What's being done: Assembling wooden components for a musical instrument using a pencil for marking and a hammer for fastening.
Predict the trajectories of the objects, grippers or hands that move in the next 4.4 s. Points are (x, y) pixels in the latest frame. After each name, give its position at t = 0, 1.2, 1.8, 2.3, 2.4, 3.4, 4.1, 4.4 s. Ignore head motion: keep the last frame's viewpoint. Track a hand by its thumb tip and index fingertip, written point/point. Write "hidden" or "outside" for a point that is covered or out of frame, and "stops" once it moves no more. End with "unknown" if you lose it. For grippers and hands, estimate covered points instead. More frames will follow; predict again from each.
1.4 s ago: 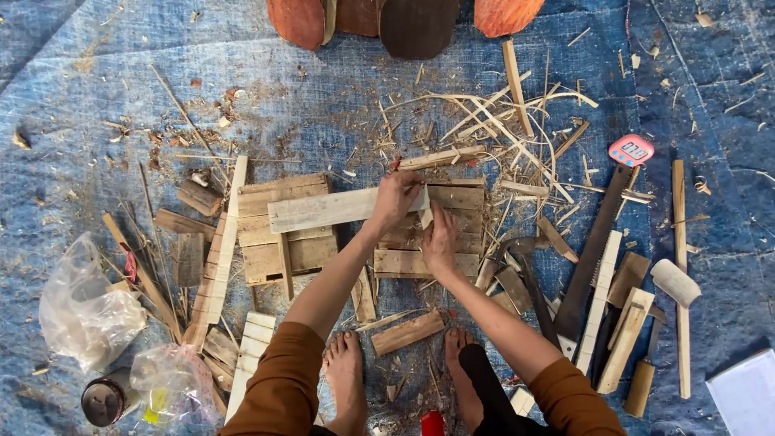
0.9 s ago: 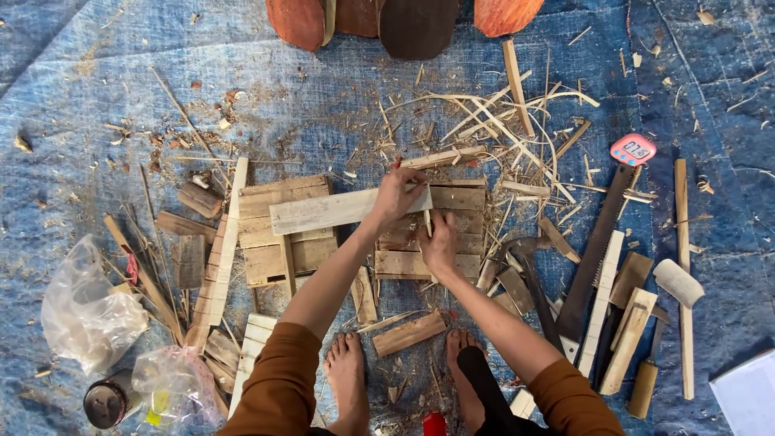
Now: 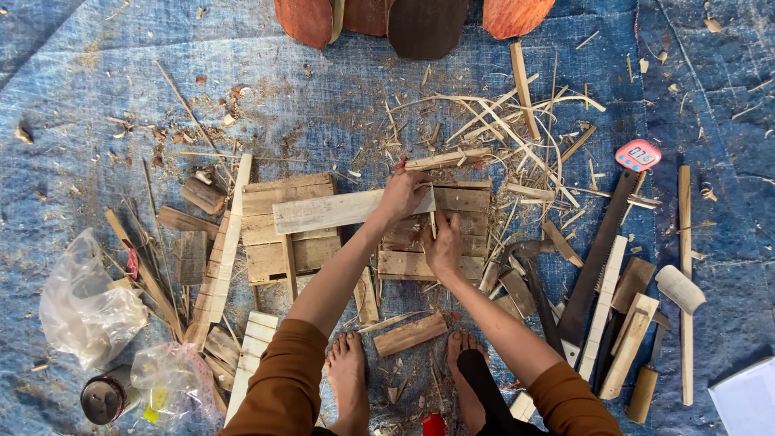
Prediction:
right hand: (429, 229)/(432, 203) (429, 227)/(433, 197) (429, 227)/(434, 197) (428, 228)/(432, 200) (428, 228)/(433, 199) (456, 252)/(462, 236) (439, 261)/(447, 222) (439, 258)/(447, 220)

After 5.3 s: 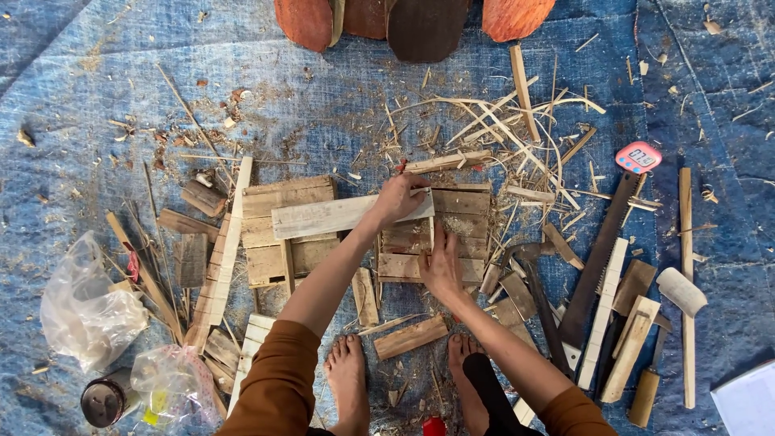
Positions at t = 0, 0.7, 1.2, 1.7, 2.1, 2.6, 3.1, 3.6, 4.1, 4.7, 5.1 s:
long pale wooden plank: (352, 213) (421, 409) (421, 409) (350, 275) (354, 239) stops
short pale wooden slat: (432, 237) (513, 399) (513, 399) (513, 399) (436, 280) (435, 269) (435, 263) (437, 259) (436, 253) (436, 252) (437, 258)
left hand: (423, 195)/(431, 186) (510, 45)/(518, 32) (406, 101)/(412, 95) (427, 247)/(425, 195) (431, 224)/(424, 195) (428, 211)/(431, 199) stops
right hand: (425, 253)/(439, 221) (388, 294)/(368, 278) outside (435, 261)/(456, 227) (415, 271)/(442, 232) (431, 267)/(438, 229) (434, 265)/(438, 229) (434, 265)/(439, 228) (432, 263)/(438, 227) (430, 262)/(439, 228) (438, 235)/(445, 202)

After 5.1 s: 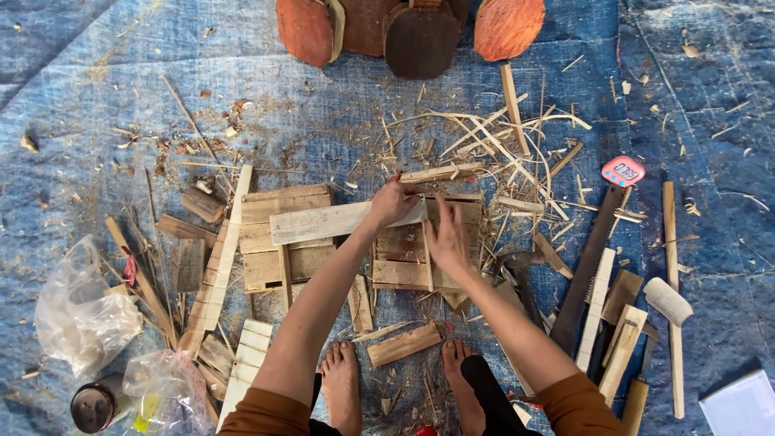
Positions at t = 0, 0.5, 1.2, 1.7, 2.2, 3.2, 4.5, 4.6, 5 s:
dark claw hammer: (530, 305) (530, 305) (530, 305) (530, 305) (530, 305) (530, 305) (530, 305) (538, 312) (546, 317)
left hand: (416, 199)/(422, 193) (416, 198)/(421, 195) (415, 198)/(422, 194) (421, 216)/(415, 192) (425, 213)/(424, 192) (420, 204)/(425, 197) stops
right hand: (427, 225)/(434, 193) (425, 206)/(420, 191) (424, 198)/(421, 195) (422, 197)/(420, 196) (424, 199)/(421, 195) (436, 210)/(427, 190) (523, 296)/(537, 288) (527, 295)/(537, 287) (541, 289)/(547, 286)

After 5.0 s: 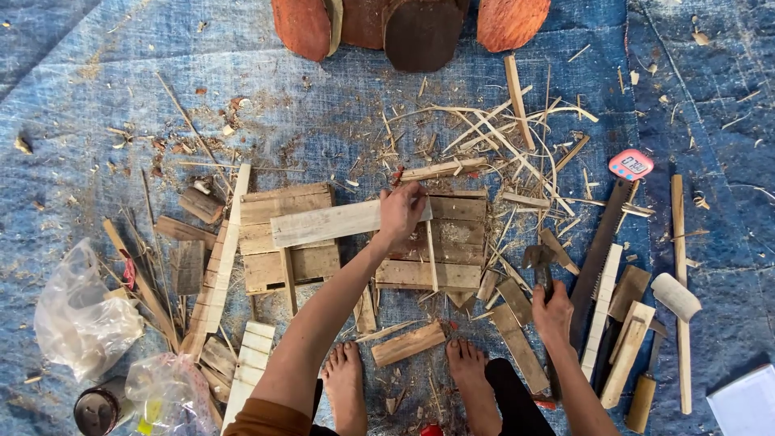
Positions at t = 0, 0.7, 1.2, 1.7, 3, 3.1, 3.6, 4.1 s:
dark claw hammer: (550, 317) (463, 264) (459, 261) stops
right hand: (542, 285)/(548, 282) (449, 227)/(454, 217) (442, 223)/(449, 214) (440, 221)/(448, 211) (438, 224)/(447, 214) (440, 227)/(449, 217) (433, 227)/(443, 222) (435, 225)/(445, 215)

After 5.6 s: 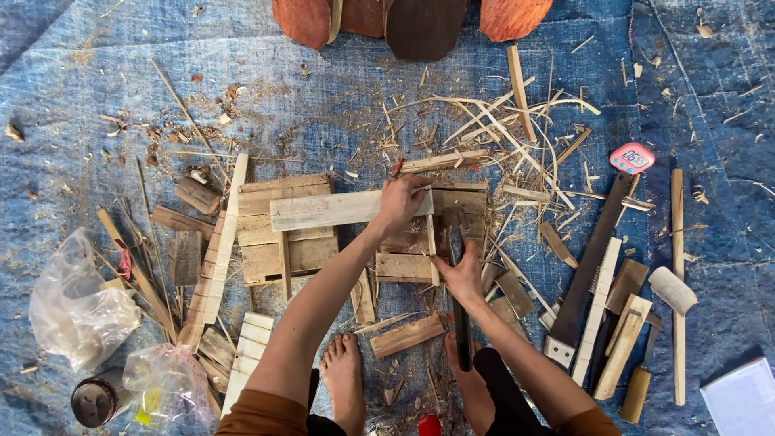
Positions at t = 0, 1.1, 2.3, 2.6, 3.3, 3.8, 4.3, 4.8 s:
dark claw hammer: (459, 285) (461, 285) (451, 286) (451, 285) (461, 281) (463, 246) (464, 241) (466, 237)
left hand: (423, 194)/(431, 186) (434, 214)/(428, 187) (433, 217)/(429, 185) (435, 218)/(429, 185) (435, 216)/(430, 183) (438, 218)/(431, 184) stops
right hand: (431, 255)/(454, 249) (437, 256)/(456, 249) (431, 256)/(450, 249) (433, 255)/(451, 249) (445, 247)/(456, 247) (440, 212)/(455, 183) (436, 206)/(449, 176) (445, 202)/(461, 173)

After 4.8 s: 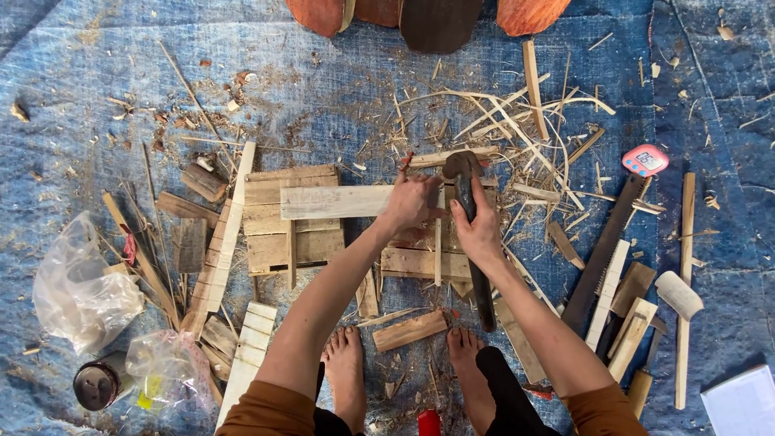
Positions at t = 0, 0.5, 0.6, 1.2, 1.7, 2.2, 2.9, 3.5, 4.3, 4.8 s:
dark claw hammer: (473, 236) (473, 243) (472, 237) (478, 245) (479, 249) (478, 249) (471, 236) (474, 240) (481, 251) (479, 248)

